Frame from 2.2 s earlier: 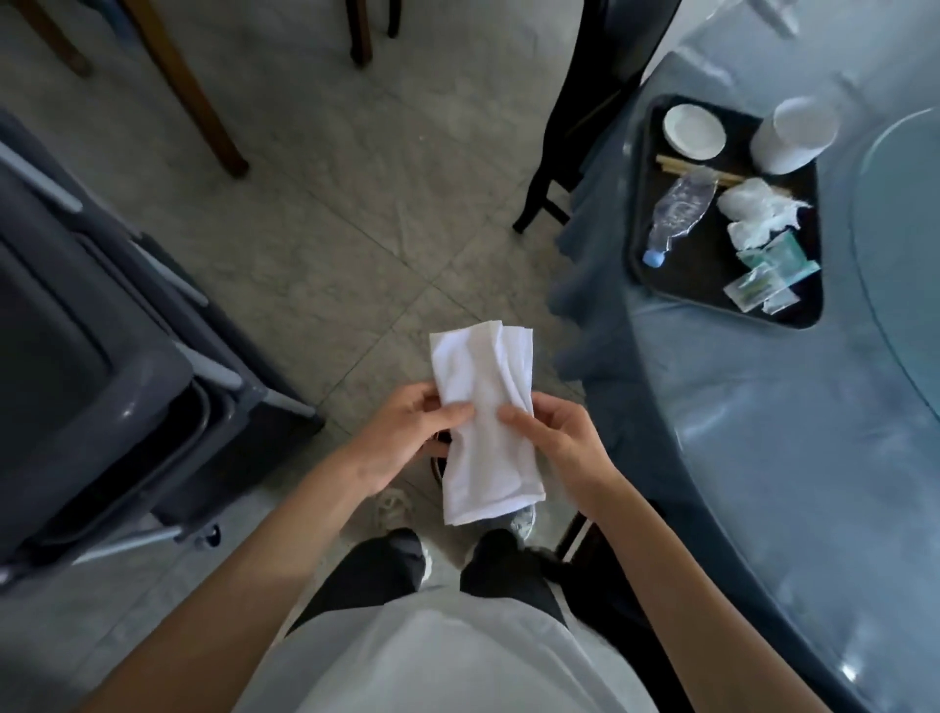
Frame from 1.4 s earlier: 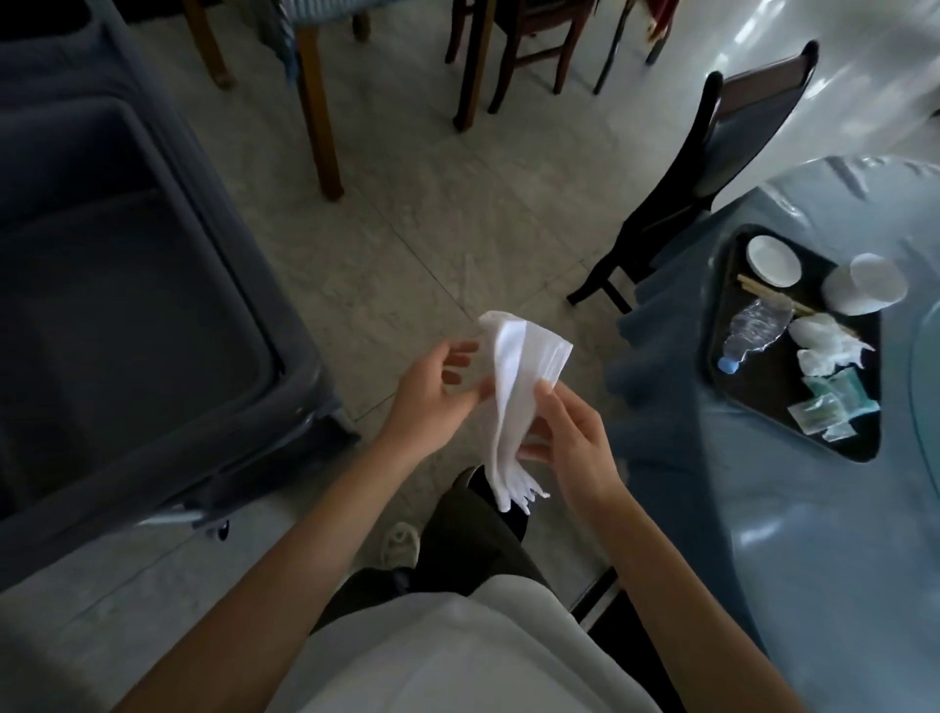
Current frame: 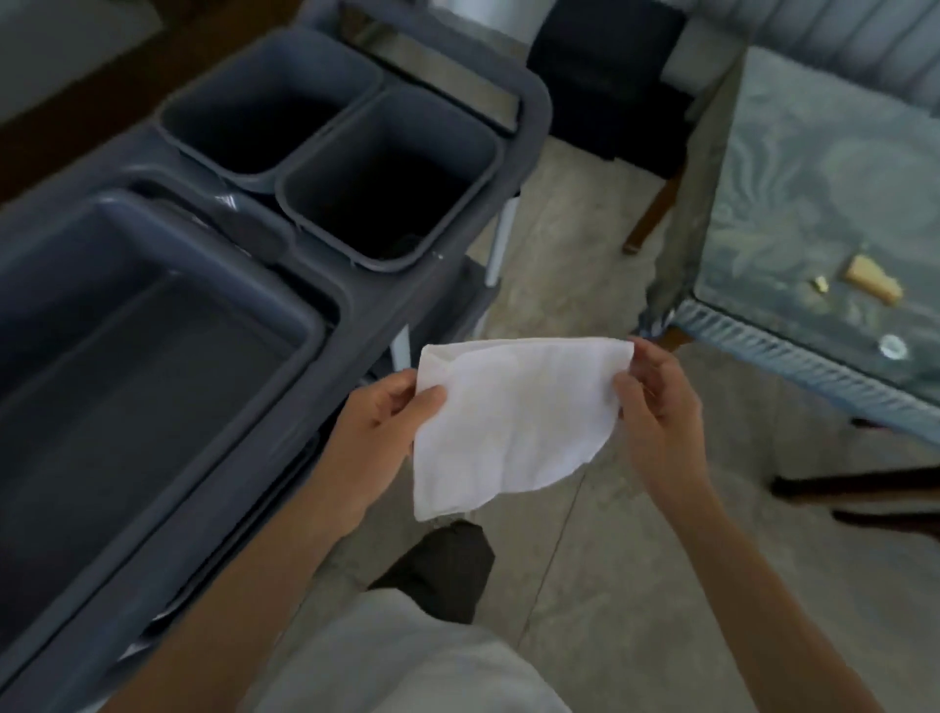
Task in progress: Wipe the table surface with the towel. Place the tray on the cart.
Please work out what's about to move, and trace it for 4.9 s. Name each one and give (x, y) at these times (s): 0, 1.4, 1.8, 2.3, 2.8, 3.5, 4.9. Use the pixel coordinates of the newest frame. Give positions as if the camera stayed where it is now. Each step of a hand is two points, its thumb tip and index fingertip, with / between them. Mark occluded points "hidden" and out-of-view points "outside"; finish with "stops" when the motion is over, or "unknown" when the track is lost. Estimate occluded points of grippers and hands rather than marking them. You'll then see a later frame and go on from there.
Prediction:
white towel: (514, 419) (466, 237) (464, 241) stops
left hand: (443, 385)/(455, 376) (453, 278)/(427, 250) (441, 266)/(417, 247) (461, 284)/(385, 235) outside unknown
right hand: (624, 372)/(625, 341) (500, 212)/(446, 204) (507, 213)/(444, 205) (494, 231)/(398, 200) outside unknown

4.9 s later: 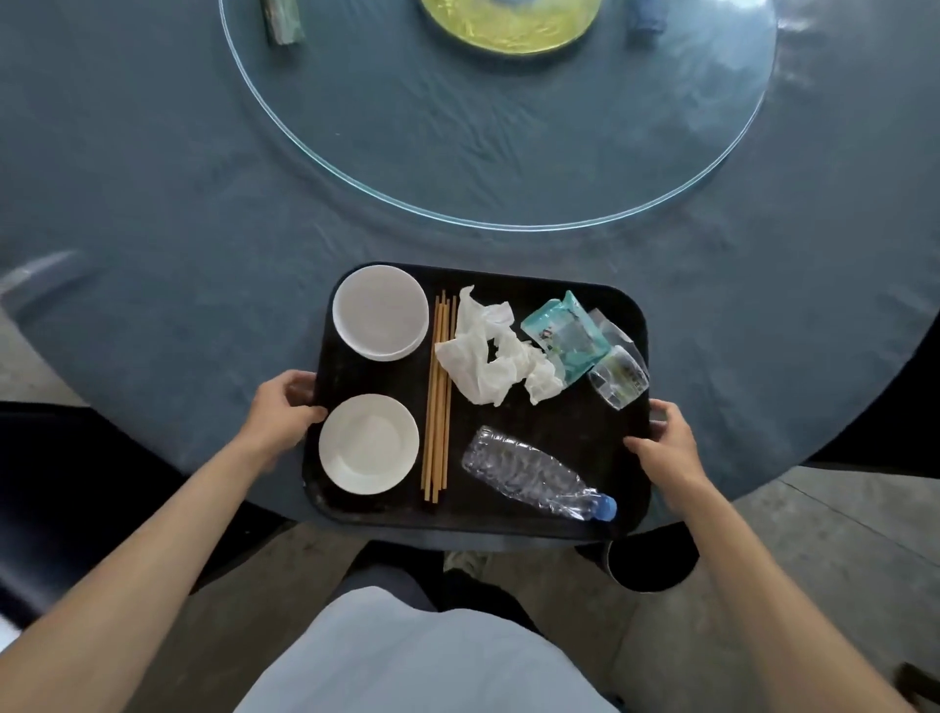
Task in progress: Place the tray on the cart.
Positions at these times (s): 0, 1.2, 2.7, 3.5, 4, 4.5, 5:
black tray with dishes and litter: (479, 404) (530, 480) outside outside outside outside outside
left hand: (321, 417)/(321, 386) (349, 452)/(353, 422) outside outside outside outside outside
right hand: (631, 447)/(639, 411) (704, 557)/(721, 530) outside outside outside outside outside

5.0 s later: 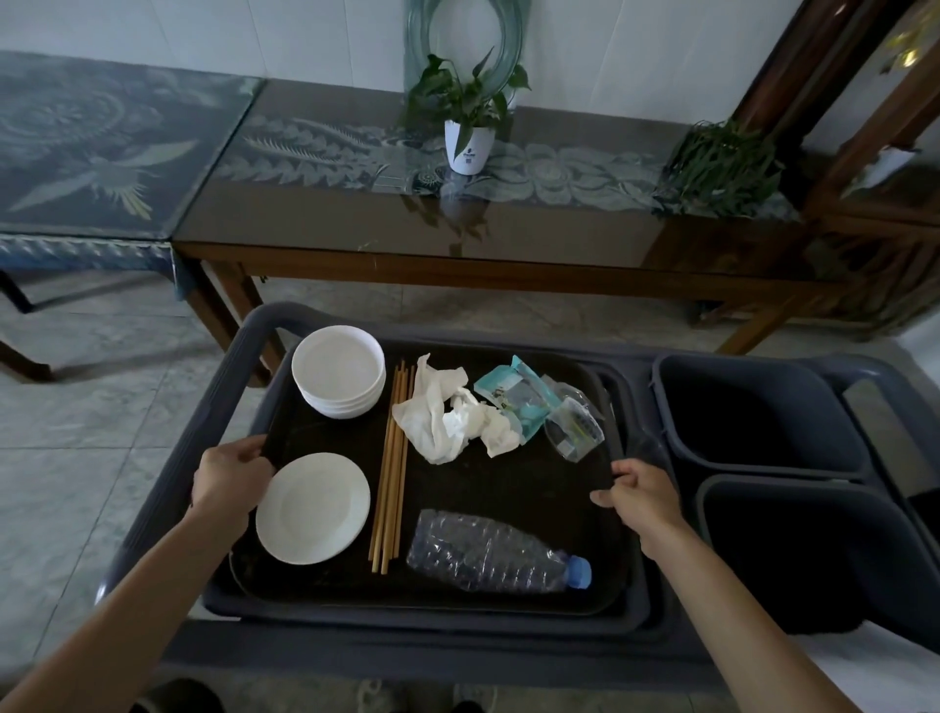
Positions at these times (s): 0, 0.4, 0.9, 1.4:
left hand: (263, 471)/(263, 436) (250, 423)/(270, 440) (227, 411)/(269, 434) (270, 441)/(277, 440)
right hand: (594, 500)/(608, 474) (597, 509)/(612, 482) (640, 445)/(608, 469) (622, 447)/(603, 465)

